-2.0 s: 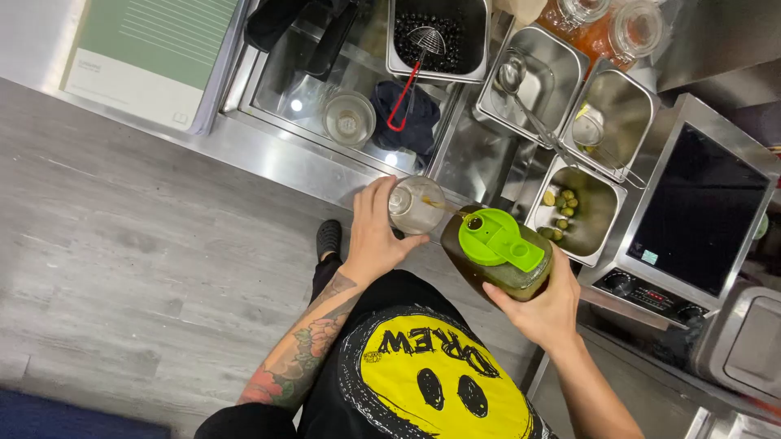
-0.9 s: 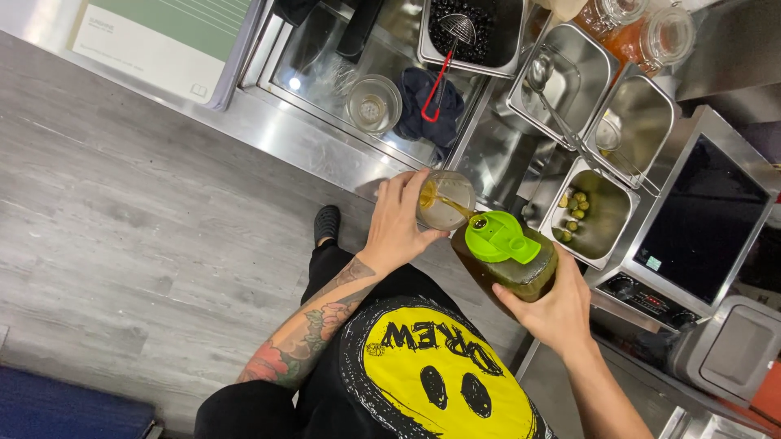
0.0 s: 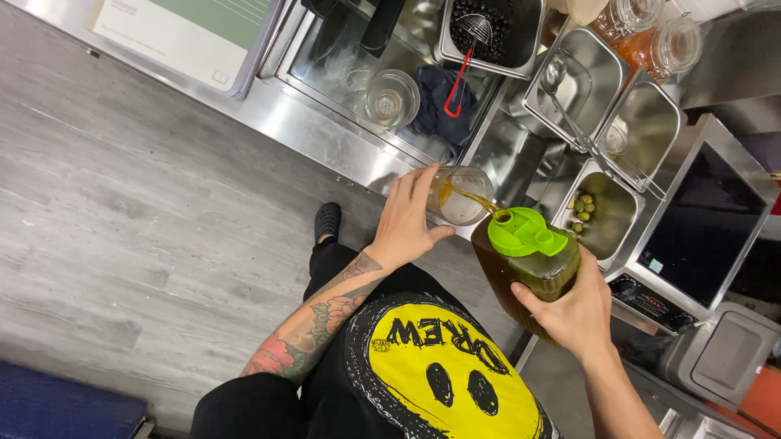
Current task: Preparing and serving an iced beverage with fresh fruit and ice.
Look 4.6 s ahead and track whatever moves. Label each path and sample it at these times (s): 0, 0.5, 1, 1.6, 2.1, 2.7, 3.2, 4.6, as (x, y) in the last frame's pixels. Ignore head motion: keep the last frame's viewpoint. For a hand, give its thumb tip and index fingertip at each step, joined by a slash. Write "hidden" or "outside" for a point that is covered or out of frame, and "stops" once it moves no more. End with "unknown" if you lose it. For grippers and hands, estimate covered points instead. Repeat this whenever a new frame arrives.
tea pitcher with green lid: (526, 262) (521, 263) (516, 263) (514, 262) (513, 261) (551, 266) (562, 230) (579, 158)
small clear measuring cup: (389, 100) (389, 100) (389, 100) (389, 100) (389, 100) (389, 100) (390, 91) (380, 76)
left hand: (450, 234)/(434, 163) (452, 232)/(439, 161) (452, 229)/(441, 158) (452, 229)/(442, 156) (449, 229)/(441, 158) (390, 167)/(372, 109) (408, 130)/(396, 60) (405, 151)/(356, 98)
right hand: (517, 287)/(571, 241) (513, 291)/(566, 242) (510, 291)/(566, 244) (509, 289)/(565, 244) (508, 289)/(563, 241) (534, 290)/(595, 255) (550, 251)/(615, 223) (579, 178)/(678, 154)

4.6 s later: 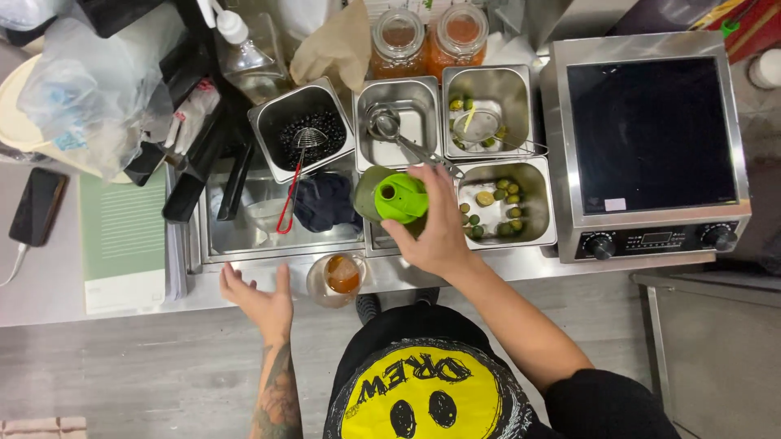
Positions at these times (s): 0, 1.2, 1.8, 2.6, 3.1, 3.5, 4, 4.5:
clear plastic drink cup: (336, 279) (318, 273) (233, 111) (241, 69) (237, 68) (240, 70) stops
left hand: (293, 266)/(230, 259) (340, 291)/(291, 255) (269, 138)/(196, 94) (269, 82)/(207, 65) (268, 81)/(210, 62) (268, 80)/(208, 61) (268, 81)/(210, 61) (267, 85)/(215, 64)
right hand: (388, 222)/(426, 166) (359, 256)/(383, 236) outside (199, 1)/outside (214, 13)/(217, 14) (216, 20)/(222, 21) (218, 16)/(228, 15) (216, 9)/(226, 10)

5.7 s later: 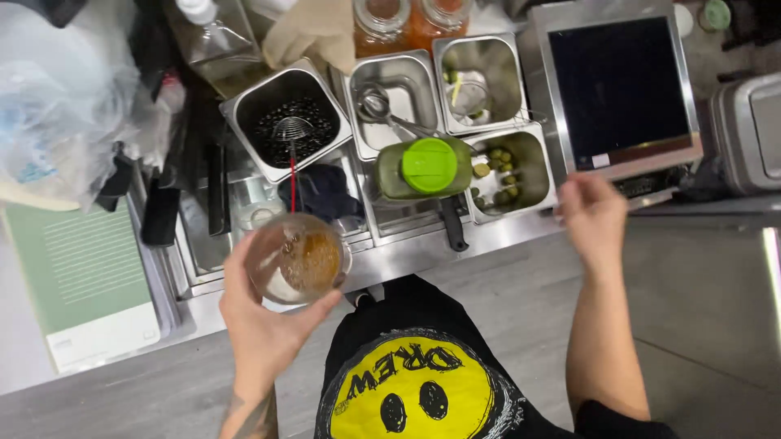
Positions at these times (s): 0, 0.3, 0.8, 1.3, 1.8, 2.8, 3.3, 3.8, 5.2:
clear plastic drink cup: (297, 259) (344, 276) (371, 277) (374, 271) stops
small metal mesh strainer: (470, 95) (470, 95) (470, 95) (470, 95) (489, 96) (373, 264) (380, 270) (375, 269) (369, 268)
small green citrus half: hidden hidden hidden hidden (552, 180) hidden hidden (375, 252) hidden
left hand: (338, 289)/(262, 225) (373, 287)/(320, 259) (402, 280)/(336, 277) (515, 115)/(512, 129) (500, 149)/(497, 151) (421, 332)/(427, 320) (435, 333)/(445, 320) (428, 329)/(436, 313) (416, 337)/(407, 314)
right hand: (566, 185)/(565, 178) (527, 192)/(530, 179) (489, 167)/(487, 161) (528, 186)/(523, 185) (548, 188)/(549, 174) (397, 264)/(382, 272) (385, 258)/(380, 255) (373, 248)/(379, 236) (471, 183)/(464, 179)

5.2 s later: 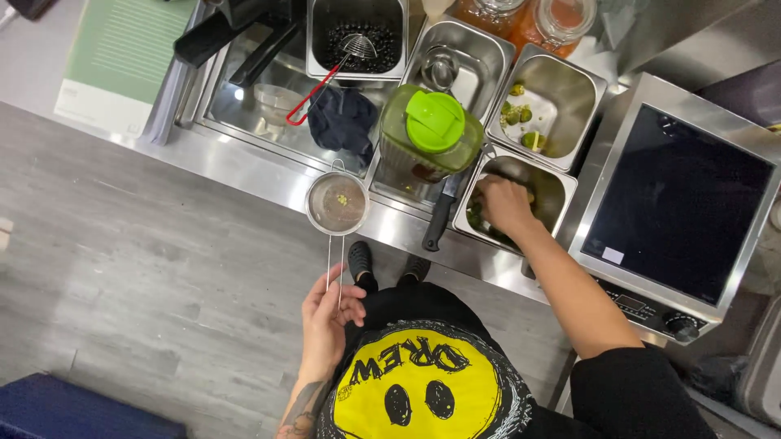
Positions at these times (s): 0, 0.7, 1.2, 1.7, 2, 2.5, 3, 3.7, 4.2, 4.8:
small green citrus half: hidden (376, 202) (350, 189) (358, 193) (361, 194) (352, 203) hidden hidden hidden hidden
left hand: (333, 286)/(342, 266) (353, 280)/(357, 261) (365, 278)/(369, 256) (370, 278)/(374, 256) (370, 278)/(374, 254) (334, 279)/(341, 257) (317, 276)/(325, 257) (340, 276)/(344, 257) (350, 289)/(353, 263) (344, 291)/(348, 263)
right hand: (481, 203)/(478, 195) (386, 213)/(375, 195) (374, 194)/(359, 188) (379, 191)/(371, 184) (367, 191)/(377, 183) (358, 212)/(352, 200) (506, 178)/(501, 164) (454, 216)/(445, 201) (345, 208)/(339, 199) (340, 204)/(346, 201)

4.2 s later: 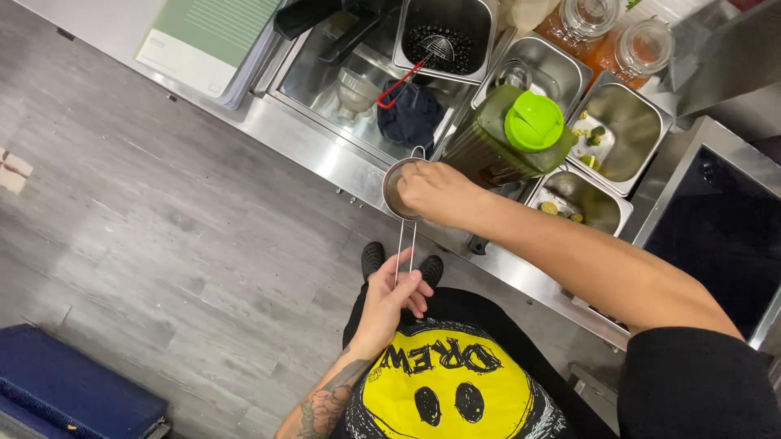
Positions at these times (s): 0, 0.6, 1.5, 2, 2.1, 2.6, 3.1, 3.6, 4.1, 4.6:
left hand: (416, 273)/(414, 251) (410, 274)/(410, 250) (395, 266)/(396, 250) (395, 262)/(394, 244) (398, 264)/(396, 245) (410, 270)/(406, 246) (414, 272)/(414, 247) (410, 271)/(412, 248) (395, 265)/(398, 247) (388, 258)/(387, 241)
right hand: (420, 195)/(416, 186) (414, 192)/(419, 189) (559, 195)/(563, 177) (519, 222)/(520, 217) (534, 210)/(534, 202) (429, 199)/(421, 191) (406, 185)/(421, 180) (405, 180)/(425, 184) (505, 200)/(515, 191) (527, 232)/(520, 220)

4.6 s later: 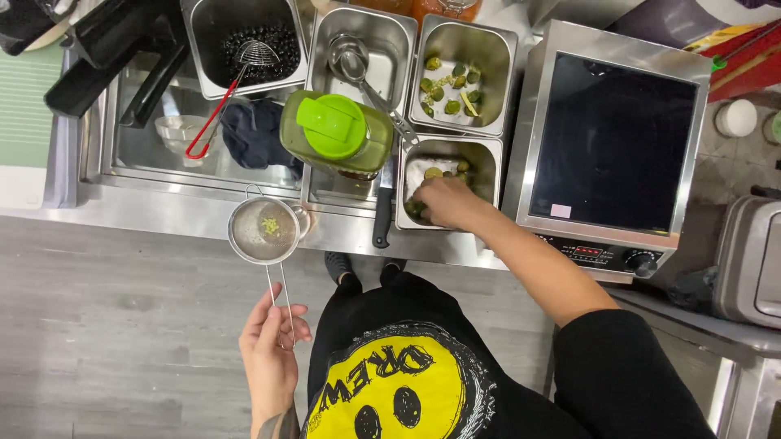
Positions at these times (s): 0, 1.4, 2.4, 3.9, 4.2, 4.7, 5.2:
clear plastic drink cup: (273, 228) (273, 228) (273, 228) (273, 228) (273, 228) (273, 228) (279, 211)
small metal mesh strainer: (264, 230) (285, 224) (284, 222) (428, 196) (451, 111) (450, 177) (427, 188)
small green citrus half: hidden (317, 224) (272, 233) hidden hidden hidden hidden
left hand: (276, 308)/(277, 285) (293, 295)/(296, 275) (289, 297)/(292, 275) (410, 266)/(415, 244) (424, 173)/(427, 136) (450, 232)/(428, 219) (305, 221)/(232, 212)
right hand: (425, 209)/(415, 199) (324, 234)/(311, 217) (259, 219)/(286, 217) (422, 289)/(421, 280) (456, 276)/(455, 269) (466, 263)/(464, 255) (398, 280)/(398, 275)

